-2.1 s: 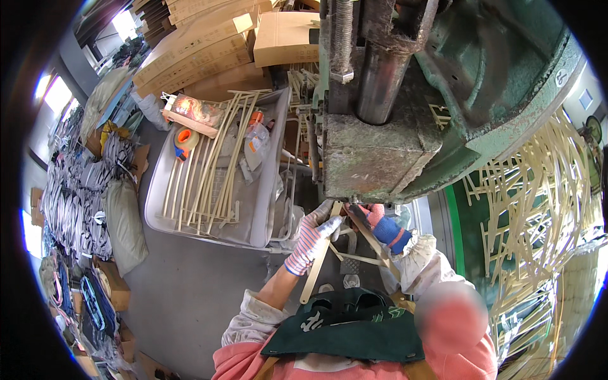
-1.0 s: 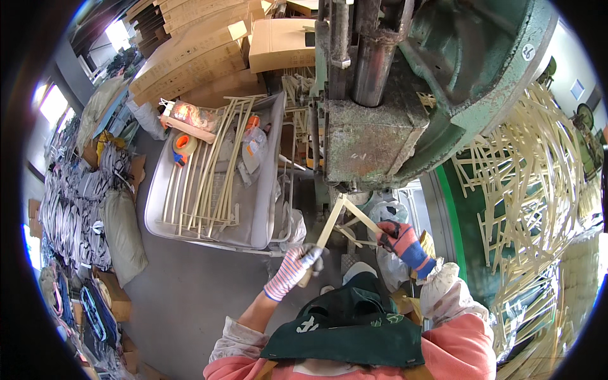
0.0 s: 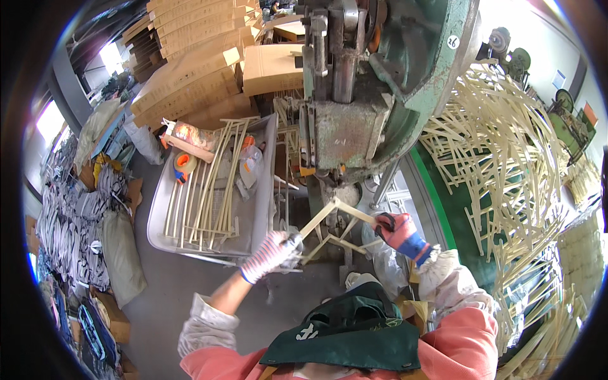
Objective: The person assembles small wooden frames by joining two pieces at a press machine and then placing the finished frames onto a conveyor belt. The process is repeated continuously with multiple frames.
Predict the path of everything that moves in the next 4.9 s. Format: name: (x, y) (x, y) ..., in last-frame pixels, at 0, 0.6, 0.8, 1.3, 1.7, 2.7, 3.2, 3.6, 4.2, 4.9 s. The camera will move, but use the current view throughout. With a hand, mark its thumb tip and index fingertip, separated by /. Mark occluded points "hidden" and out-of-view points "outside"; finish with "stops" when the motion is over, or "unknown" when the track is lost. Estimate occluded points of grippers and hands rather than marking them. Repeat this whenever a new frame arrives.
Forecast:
cream slatted folding frame: (335, 223) (399, 253) (439, 294) (485, 305) (570, 195) (537, 92) hidden hidden hidden hidden
cream slatted folding frame: hidden hidden hidden (551, 294) (551, 294) (551, 294) (551, 294) (551, 294) (547, 299) (563, 341)
left hand: (302, 238)/(300, 245) (403, 293)/(398, 284) (427, 286)/(428, 260) (502, 326)/(501, 322) (545, 338)/(556, 336) (521, 100)/(519, 93) (562, 168)/(569, 156) (529, 270)/(539, 266) (526, 311)/(524, 313) (523, 325)/(529, 305)
right hand: (378, 224)/(378, 219) (432, 245)/(430, 248) (490, 285)/(481, 289) (514, 348)/(515, 332) (561, 267)/(567, 256) (550, 116)/(547, 112) (492, 313)/(497, 308) (506, 323)/(510, 320) (512, 333)/(518, 330) unknown

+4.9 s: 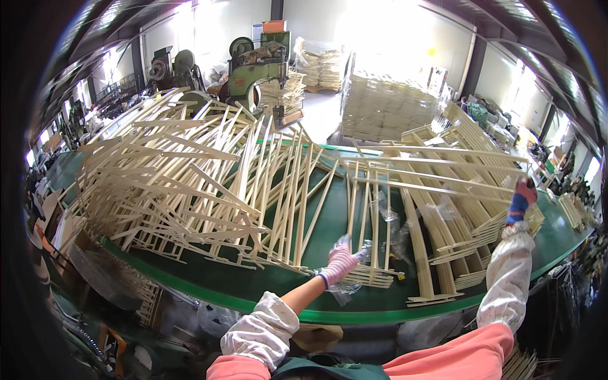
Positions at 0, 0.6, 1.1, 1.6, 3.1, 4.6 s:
cream slatted folding frame: (437, 173) (422, 249) (228, 373) outside (221, 371) outside
left hand: (365, 252)/(347, 234) (385, 292)/(364, 253) (249, 378)/(222, 363) outside outside outside
right hand: (522, 180)/(522, 180) (524, 154)/(528, 145) (250, 370)/(238, 354) outside (295, 195)/(287, 193) (156, 358)/(157, 359)

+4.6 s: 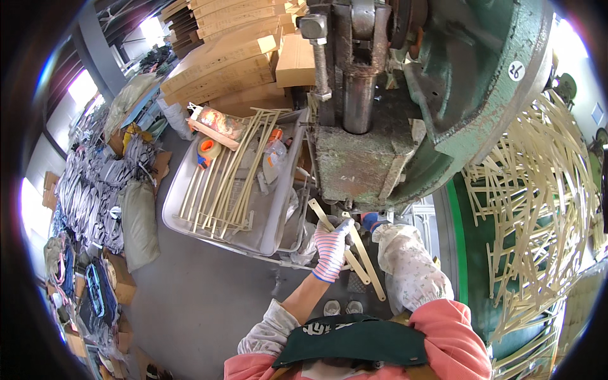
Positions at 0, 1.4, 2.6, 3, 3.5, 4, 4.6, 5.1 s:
cream slatted folding frame: (351, 252) (339, 258) (344, 239) (345, 239) (328, 259) (272, 304) (327, 323) (348, 253)
left hand: (349, 220)/(344, 223) (326, 235)/(332, 229) (316, 252)/(318, 256) (315, 250)/(316, 255) (304, 260)/(288, 253) (142, 285)/(147, 289) (318, 333)/(319, 324) (351, 228)/(347, 237)
right hand: (355, 208)/(353, 208) (350, 213)/(344, 208) (374, 250)/(372, 257) (376, 248)/(376, 256) (367, 268)/(362, 266) (402, 267)/(395, 263) (362, 313)/(360, 313) (369, 246)/(366, 244)

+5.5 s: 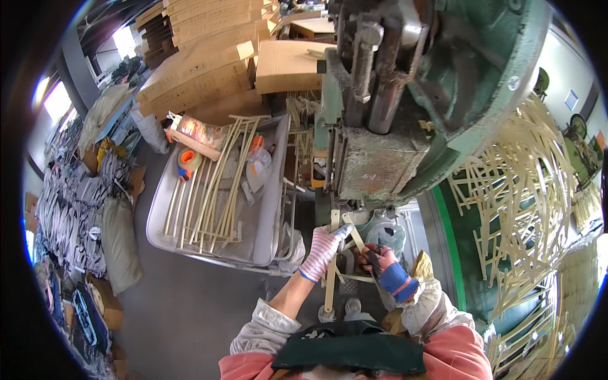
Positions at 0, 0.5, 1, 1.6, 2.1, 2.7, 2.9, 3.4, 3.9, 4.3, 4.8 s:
left hand: (351, 227)/(346, 236) (350, 230)/(346, 239) (341, 239)/(342, 242) (338, 234)/(341, 235) (340, 230)/(339, 217) (342, 226)/(347, 222) (344, 225)/(348, 225) (344, 226)/(348, 229) (345, 226)/(348, 226) (345, 228)/(346, 220) (323, 256)/(327, 260)
right hand: (363, 247)/(357, 248) (362, 215)/(362, 211) (374, 223)/(372, 219) (368, 215)/(363, 210) (353, 228)/(351, 222) (348, 222)/(348, 228) (351, 225)/(350, 223) (351, 225)/(348, 220) (351, 224)/(348, 222) (348, 232)/(348, 223) (373, 259)/(367, 247)

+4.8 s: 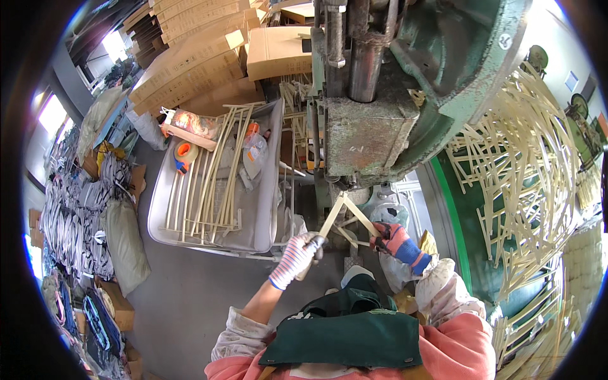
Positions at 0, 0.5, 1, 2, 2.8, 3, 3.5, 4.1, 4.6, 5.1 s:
cream slatted folding frame: (342, 218) (343, 222) (343, 220) (411, 267) (495, 347) (512, 298) (589, 146) (516, 34) (501, 51) hidden
left hand: (322, 239)/(326, 243) (311, 235)/(317, 243) (310, 231)/(313, 240) (382, 311)/(374, 302) (503, 347)/(506, 344) (518, 346)/(517, 342) (551, 319)/(562, 317) (464, 239)/(468, 231) (448, 250)/(450, 244) (492, 303)/(493, 300)
right hand: (373, 239)/(367, 228) (383, 225)/(375, 220) (387, 220)/(380, 217) (448, 281)/(447, 272) outside/(533, 374) (508, 377)/(520, 364) (583, 201)/(590, 190) (505, 29)/(509, 34) (495, 35)/(499, 32) (539, 307)/(544, 306)

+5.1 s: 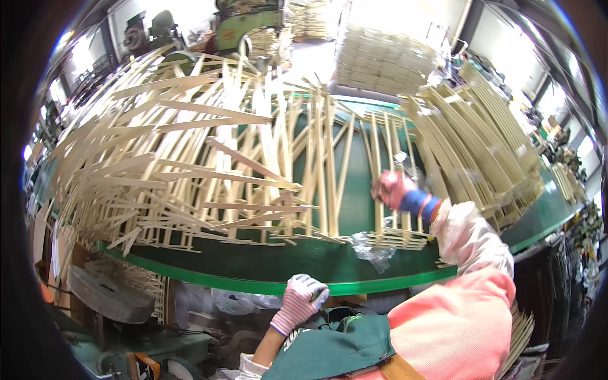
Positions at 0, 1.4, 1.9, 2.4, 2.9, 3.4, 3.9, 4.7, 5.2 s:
pair of cream slatted frame pieces: (391, 171) (434, 164) (457, 221) (322, 275) outside outside outside (287, 335) outside
left hand: (328, 292)/(325, 289) (418, 241)/(415, 216) (461, 259)/(474, 235) (296, 365)/(281, 366) outside outside unknown
right hand: (377, 198)/(380, 186) (537, 210)/(540, 207) (552, 177)/(552, 176) (500, 260)/(535, 198) outside outside (278, 364)/(282, 361) (300, 100)/(296, 97) outside

